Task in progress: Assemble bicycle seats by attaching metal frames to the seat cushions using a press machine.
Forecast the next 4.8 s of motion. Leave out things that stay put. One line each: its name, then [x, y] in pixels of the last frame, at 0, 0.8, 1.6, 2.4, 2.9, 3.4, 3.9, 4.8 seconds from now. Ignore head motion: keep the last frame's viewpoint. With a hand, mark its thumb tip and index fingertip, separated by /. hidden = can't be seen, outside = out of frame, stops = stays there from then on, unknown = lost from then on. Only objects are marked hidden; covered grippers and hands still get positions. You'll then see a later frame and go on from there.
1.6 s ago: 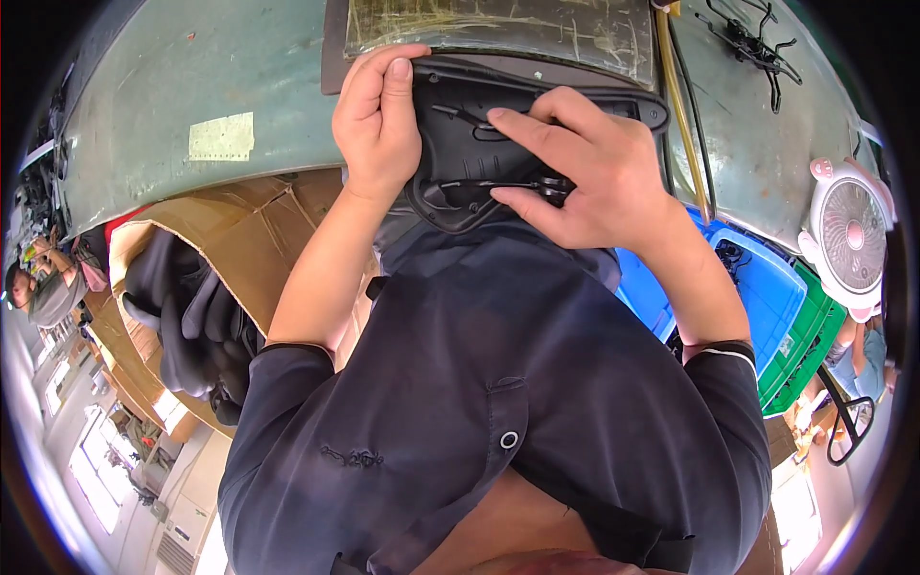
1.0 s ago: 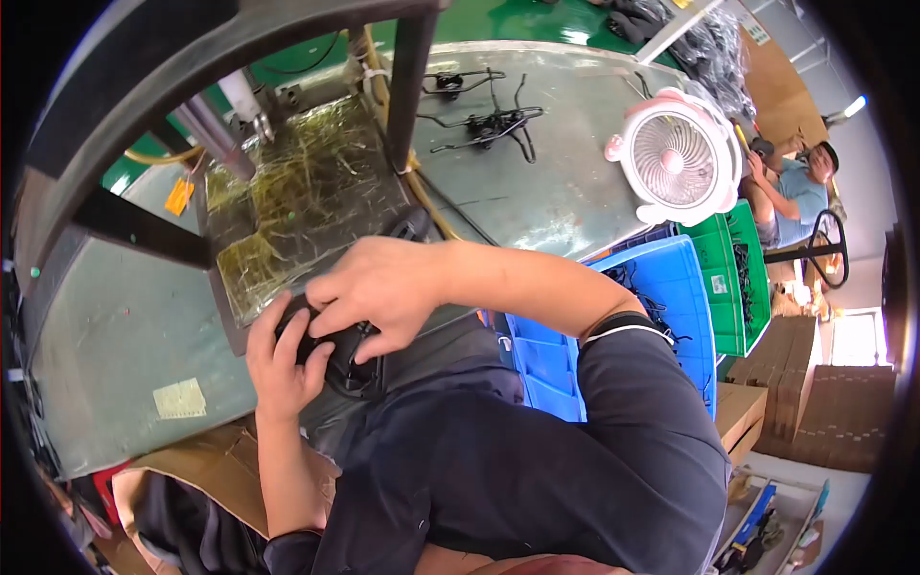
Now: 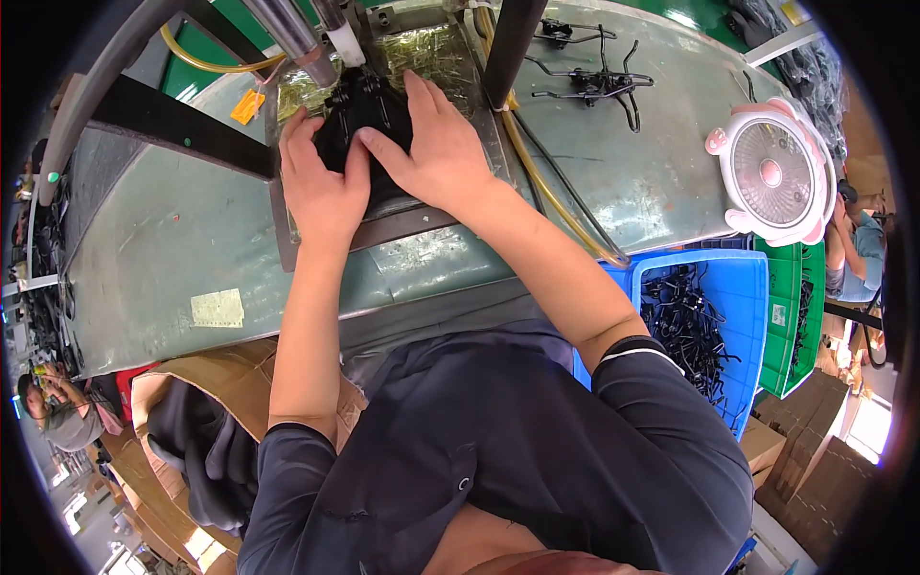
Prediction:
black bicycle seat: [368, 144] [640, 13] hidden hidden hidden hidden hidden hidden
black bicycle seat: hidden hidden [269, 410] [253, 417] [215, 304] [405, 265] [404, 269] [394, 229]
black metal seat frame: [591, 86] hidden [598, 87] [614, 166] [644, 154] [486, 271] [447, 284] [399, 211]
left hand: [354, 137]/[319, 120] [318, 231]/[331, 201] [292, 425]/[269, 425] [263, 416]/[248, 427] [194, 372]/[197, 360] [361, 255]/[313, 213] [339, 223]/[343, 210] [364, 222]/[350, 207]
right hand: [365, 137]/[413, 76] [611, 46]/[605, 50] [610, 90]/[604, 76] [598, 175]/[610, 140] [622, 164]/[631, 126] [472, 283]/[461, 220] [441, 301]/[416, 253] [415, 227]/[379, 186]

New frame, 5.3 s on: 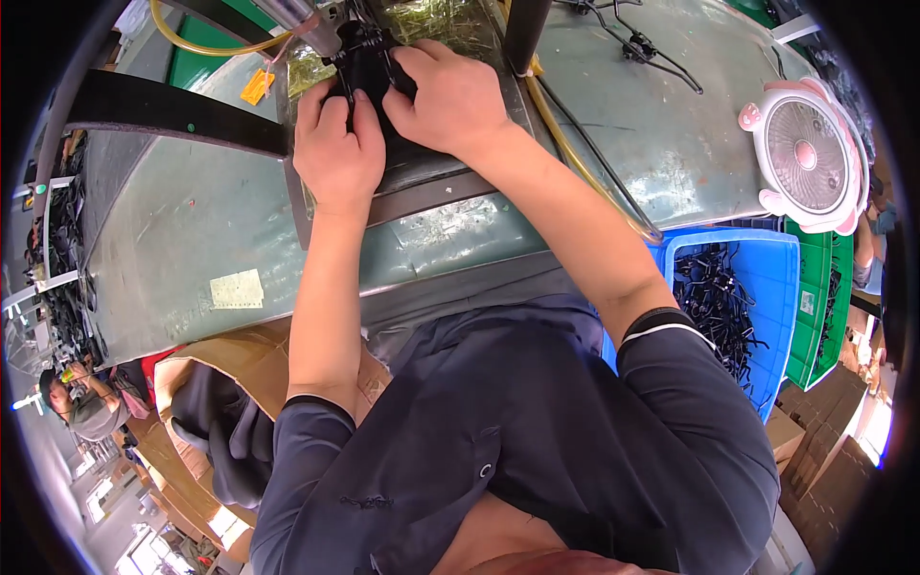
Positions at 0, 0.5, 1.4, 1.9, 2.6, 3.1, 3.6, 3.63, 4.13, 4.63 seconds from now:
black bicycle seat: [374, 93] [392, 111] hidden hidden hidden hidden hidden hidden hidden hidden
black bicycle seat: hidden hidden [229, 452] [229, 456] [192, 298] [418, 215] [420, 223] [420, 224] [421, 232] [430, 218]
black metal seat frame: [640, 49] [640, 49] [640, 49] [661, 71] [657, 90] [595, 206] [458, 245] [457, 245] [441, 249] [443, 213]
left hand: [362, 97]/[353, 109] [379, 116]/[330, 90] [223, 407]/[212, 398] [227, 404]/[220, 411] [202, 340]/[193, 298] [402, 186]/[385, 142] [330, 187]/[347, 169] [329, 188]/[347, 169] [346, 187]/[364, 173] [392, 203]/[377, 175]
right hand: [395, 89]/[400, 63] [390, 107]/[432, 45] [654, 3]/[677, 0] [686, 69]/[678, 82] [644, 92]/[663, 77] [576, 214]/[589, 143] [467, 254]/[437, 201] [467, 255]/[435, 203] [463, 260]/[418, 213] [455, 227]/[400, 197]

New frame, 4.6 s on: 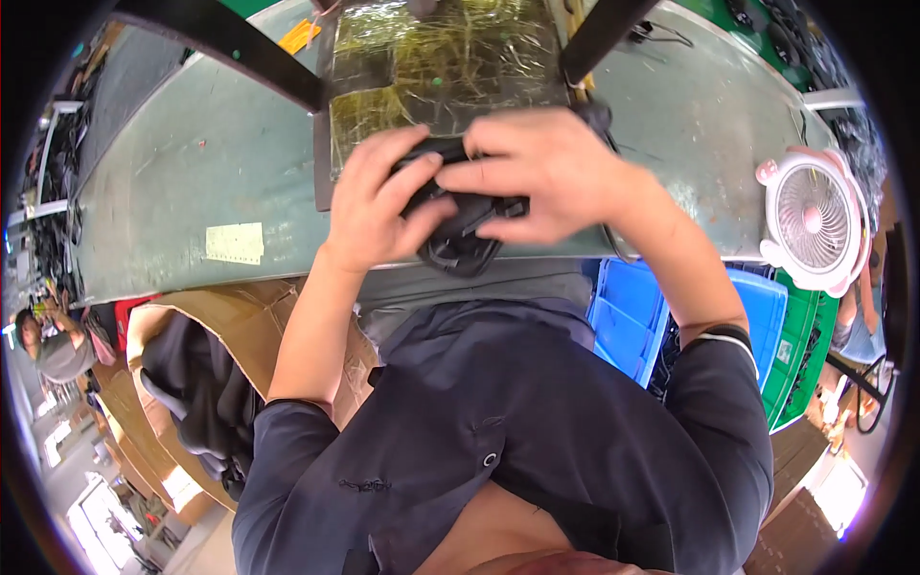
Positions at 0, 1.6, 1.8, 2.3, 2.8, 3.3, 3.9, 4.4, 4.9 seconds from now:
black bicycle seat: [467, 201] [654, 167] [714, 14] hidden hidden hidden hidden hidden hidden
black bicycle seat: hidden hidden hidden hidden [194, 429] [120, 367] [452, 178] [462, 202] [461, 207]
black metal seat frame: [489, 198] [633, 123] hidden hidden hidden hidden hidden hidden hidden
black metal seat frame: [643, 30] [643, 30] [643, 30] [666, 80] [683, 127] [684, 132] [651, 207] [509, 233] [499, 230]
left hand: [427, 179]/[422, 147] [514, 153]/[527, 140] [459, 185]/[464, 151] [209, 381]/[195, 385] [204, 429]/[189, 455] [124, 374]/[100, 386] [426, 259]/[413, 218] [415, 166]/[401, 139] [383, 153]/[398, 143]
right hand: [489, 215]/[447, 173] [604, 172]/[630, 138] [706, 59]/[701, 57] [654, 53]/[653, 38] [677, 90]/[678, 99] [674, 143]/[680, 118] [625, 216]/[647, 150] [501, 243]/[490, 182] [498, 244]/[483, 186]

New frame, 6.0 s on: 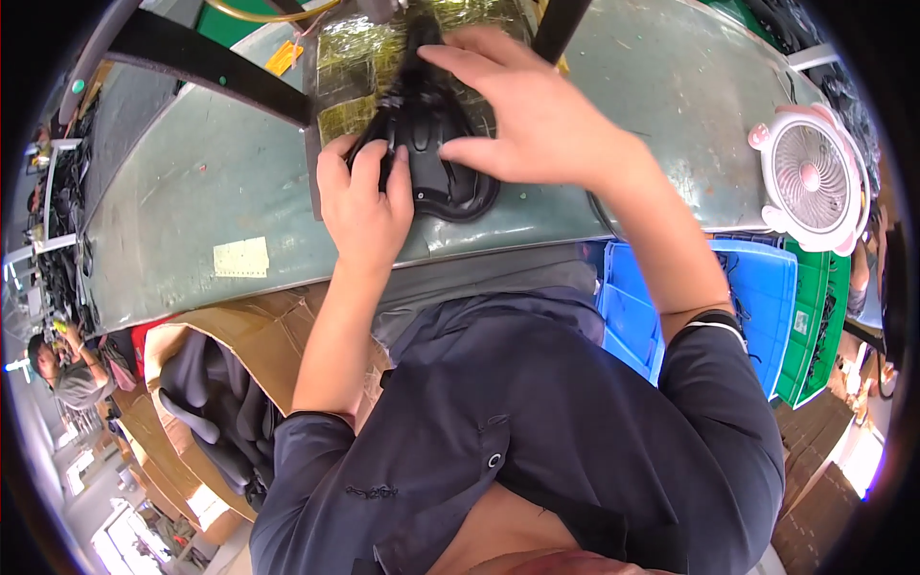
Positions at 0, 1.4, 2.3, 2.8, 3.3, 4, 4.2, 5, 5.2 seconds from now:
black bicycle seat: [428, 141] [599, 173] hidden hidden hidden hidden hidden hidden hidden
black metal seat frame: [414, 101] [585, 126] hidden hidden hidden hidden hidden hidden hidden
left hand: [401, 155]/[379, 144] [452, 129]/[473, 129] [472, 193]/[476, 187] [467, 190]/[470, 185] [468, 186]/[465, 182] [465, 188]/[464, 184] [470, 190]/[470, 185] [698, 364]/[659, 368] [684, 376]/[638, 365]
right hand: [447, 152]/[431, 81] [564, 176]/[583, 123] [742, 254]/[761, 249] [686, 375]/[725, 365] [692, 413]/[699, 429] [689, 432]/[697, 429] [685, 428]/[690, 424] [672, 476]/[646, 479] [673, 469]/[644, 468]

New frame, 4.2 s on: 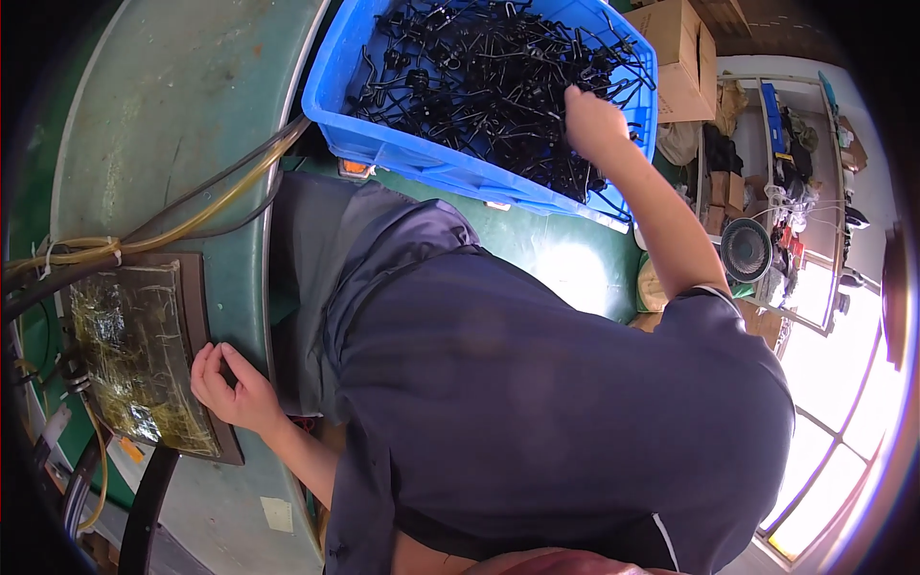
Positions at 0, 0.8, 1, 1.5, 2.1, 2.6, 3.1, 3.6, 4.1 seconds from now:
bunch of black metal seat frames: hidden [570, 152] [561, 156] [553, 145] [554, 159] [558, 161] [557, 161] [557, 165] [553, 156]
left hand: [219, 347]/[215, 347] [493, 81]/[485, 127] [509, 95]/[481, 143] [516, 97]/[505, 144] [534, 93]/[525, 141] [533, 96]/[549, 135] [531, 106]/[551, 141] [532, 110]/[542, 141] [535, 116]/[536, 132]
right hand: [577, 115]/[576, 105] [635, 143]/[626, 169] [626, 139]/[613, 165] [585, 132]/[591, 154] [618, 156]/[604, 189] [611, 154]/[587, 182] [607, 146]/[583, 169] [614, 144]/[581, 163] [607, 143]/[586, 147]

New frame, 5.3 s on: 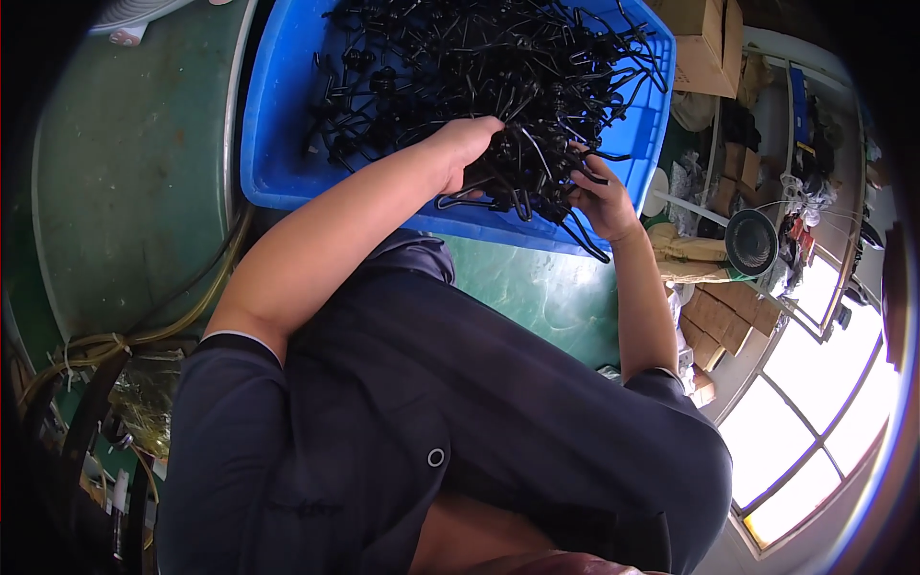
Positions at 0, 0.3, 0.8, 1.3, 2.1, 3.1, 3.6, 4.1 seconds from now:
bunch of black metal seat frames: [532, 172] [506, 159] [449, 68] [110, 135] [85, 208] stops
bunch of black metal seat frames: hidden hidden hidden hidden [523, 137] [550, 133] stops
left hand: [502, 126]/[513, 147] [468, 115]/[490, 135] [315, 86]/[371, 90] [39, 311]/[62, 265] [225, 215]/[207, 193] [489, 78]/[496, 109] [519, 103]/[523, 116] [530, 91]/[540, 110]
right hand: [571, 170]/[560, 145] [555, 146]/[550, 127] [507, 44]/[495, 7] unknown

